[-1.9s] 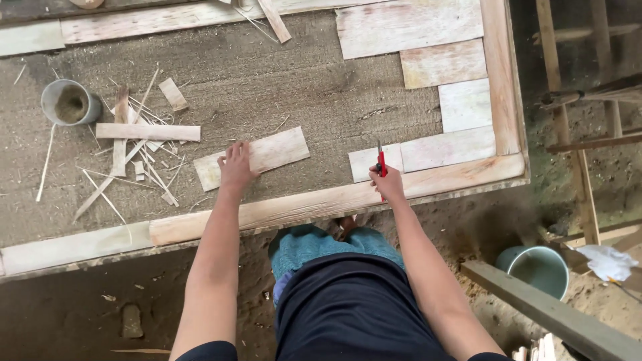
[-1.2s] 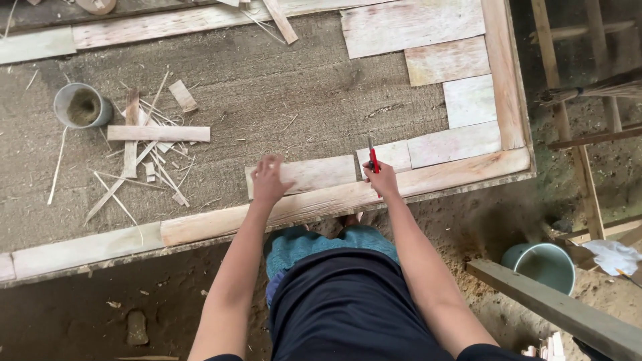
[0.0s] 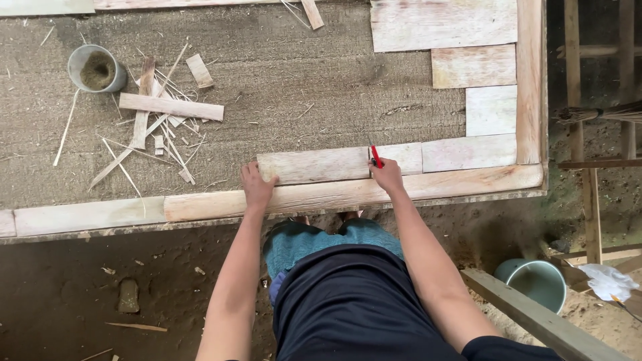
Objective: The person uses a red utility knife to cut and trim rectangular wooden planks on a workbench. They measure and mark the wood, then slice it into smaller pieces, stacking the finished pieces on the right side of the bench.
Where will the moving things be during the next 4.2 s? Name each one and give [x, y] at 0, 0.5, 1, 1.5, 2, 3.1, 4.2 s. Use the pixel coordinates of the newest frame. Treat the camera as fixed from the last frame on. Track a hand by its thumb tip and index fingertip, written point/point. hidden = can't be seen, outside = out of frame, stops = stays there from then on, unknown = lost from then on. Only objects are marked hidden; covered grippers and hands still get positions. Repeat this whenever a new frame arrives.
left hand: [278, 181]/[258, 165] [279, 183]/[259, 166] [285, 190]/[268, 160] stops
right hand: [367, 167]/[367, 164] [366, 167]/[368, 164] [360, 178]/[369, 170] [358, 186]/[371, 173] [356, 185]/[367, 165] [358, 185]/[370, 168] [358, 182]/[386, 174]

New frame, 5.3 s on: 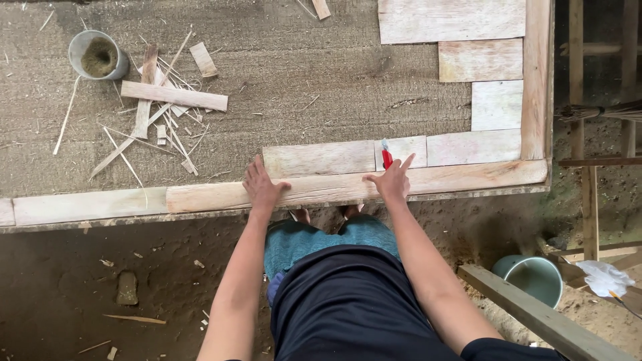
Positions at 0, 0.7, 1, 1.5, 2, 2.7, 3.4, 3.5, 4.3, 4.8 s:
red utility knife: [386, 158] [370, 160] [340, 167] [313, 162] [319, 135] [328, 116] [328, 117] [330, 113] outside outside
narrow flat wooden strip: [175, 95] [175, 95] [175, 95] [175, 95] [175, 96] [180, 103] [184, 121] [196, 121] [228, 56] [227, 56]
left hand: [292, 188]/[258, 157] [271, 184]/[254, 165] [241, 173]/[239, 166] [238, 165]/[232, 150] [198, 119]/[202, 100] [201, 111]/[206, 95] [210, 112]/[205, 98] [216, 109]/[216, 97] [244, 63]/[249, 33] [242, 60]/[248, 28]
right hand: [364, 178]/[392, 167] [358, 177]/[377, 167] [330, 175]/[338, 178] [297, 166]/[311, 172] [312, 139]/[320, 133] [319, 135]/[339, 105] [323, 135]/[341, 107] [323, 128]/[341, 108] outside outside

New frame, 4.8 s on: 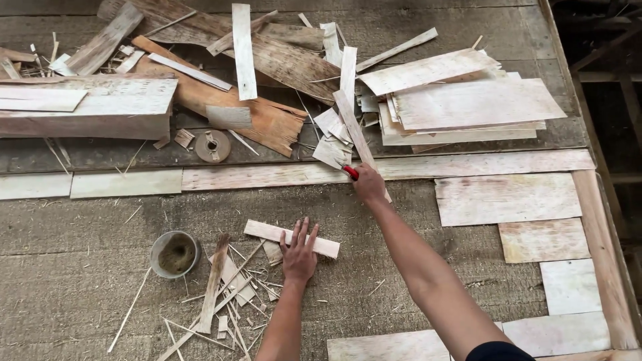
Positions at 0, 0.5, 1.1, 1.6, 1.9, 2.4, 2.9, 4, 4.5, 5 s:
red utility knife: [351, 172] [319, 192] [443, 130] [418, 88] [414, 81] [436, 86] [427, 210] [412, 301] [403, 286] [401, 265]
narrow flat wooden strip: [292, 239] [293, 238] [291, 236] [294, 236] [296, 235] [295, 236] [290, 238] [301, 298] [314, 312] [302, 316]
wide pale veneer sheet: [428, 71] [428, 71] [428, 71] [429, 69] [431, 69] [422, 50] [409, 141] [299, 213] [303, 237] [314, 252]
left hand: [309, 249]/[319, 224] [310, 250]/[318, 224] [309, 248]/[318, 223] [314, 247]/[319, 220] [316, 245]/[320, 218] [315, 247]/[319, 220] [308, 249]/[316, 227] [305, 284]/[298, 285] [317, 292]/[314, 294] [327, 305]/[314, 296]
right hand: [351, 178]/[353, 175] [311, 204]/[312, 201] [424, 123]/[428, 130] [405, 86]/[409, 86] [401, 80]/[406, 79] [421, 80]/[427, 78] [408, 206]/[415, 195] [392, 290]/[395, 282] [383, 286]/[390, 275] [385, 268]/[388, 258]

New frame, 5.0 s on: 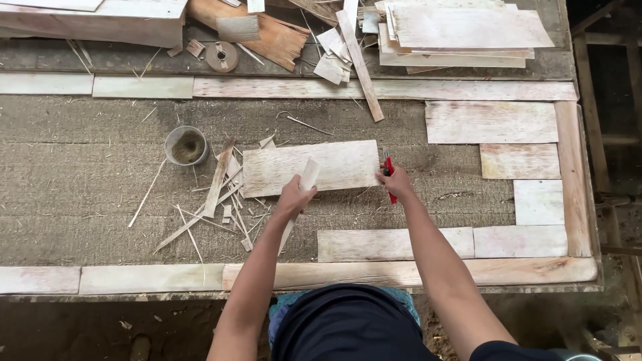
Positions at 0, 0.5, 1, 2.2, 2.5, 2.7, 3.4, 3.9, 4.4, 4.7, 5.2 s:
red utility knife: [389, 172] [395, 171] [388, 176] [388, 184] [390, 173] [390, 172] [380, 165] [383, 171] [380, 162] [379, 164] [381, 185]
narrow flat wooden strip: [298, 203] [307, 184] [329, 186] [350, 163] [308, 168] [308, 163] stops
wide pale veneer sheet: [312, 167] [313, 160] [311, 161] [314, 149] [310, 147] [310, 145] stops
left hand: [320, 191]/[309, 187] [333, 170]/[321, 153] [360, 170]/[345, 164] [358, 166]/[349, 149] [334, 152]/[329, 132] [340, 152]/[325, 125] [359, 158]/[356, 134] stops
right hand: [374, 174]/[378, 167] [383, 179]/[391, 173] [380, 182]/[385, 184] [378, 190]/[382, 193] [380, 178]/[384, 184] [383, 178]/[385, 180] [368, 174]/[377, 175] [377, 175]/[381, 182] [371, 169]/[377, 175] [371, 171]/[377, 174] [371, 194]/[376, 197]

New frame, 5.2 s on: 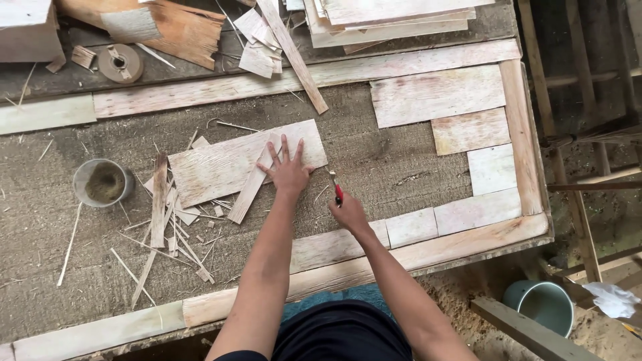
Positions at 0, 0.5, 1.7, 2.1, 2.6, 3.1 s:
red utility knife: [338, 193] [336, 167] [357, 204] [397, 199] [464, 202] [494, 199]
narrow flat wooden strip: [255, 178] [257, 180] [224, 173] [263, 169] [321, 177] [328, 194]
wide pale veneer sheet: [248, 163] [252, 165] [253, 167] [286, 184] [385, 195] [410, 187]
left hand: [310, 168]/[301, 141] [271, 175]/[264, 157] [239, 159]/[237, 149] [271, 174]/[270, 164] [317, 180]/[322, 170] [332, 197]/[324, 187]
right hand: [328, 205]/[335, 205] [328, 176]/[333, 173] [344, 202]/[345, 203] [375, 196]/[380, 191] [445, 199]/[449, 203] [478, 196]/[485, 194]

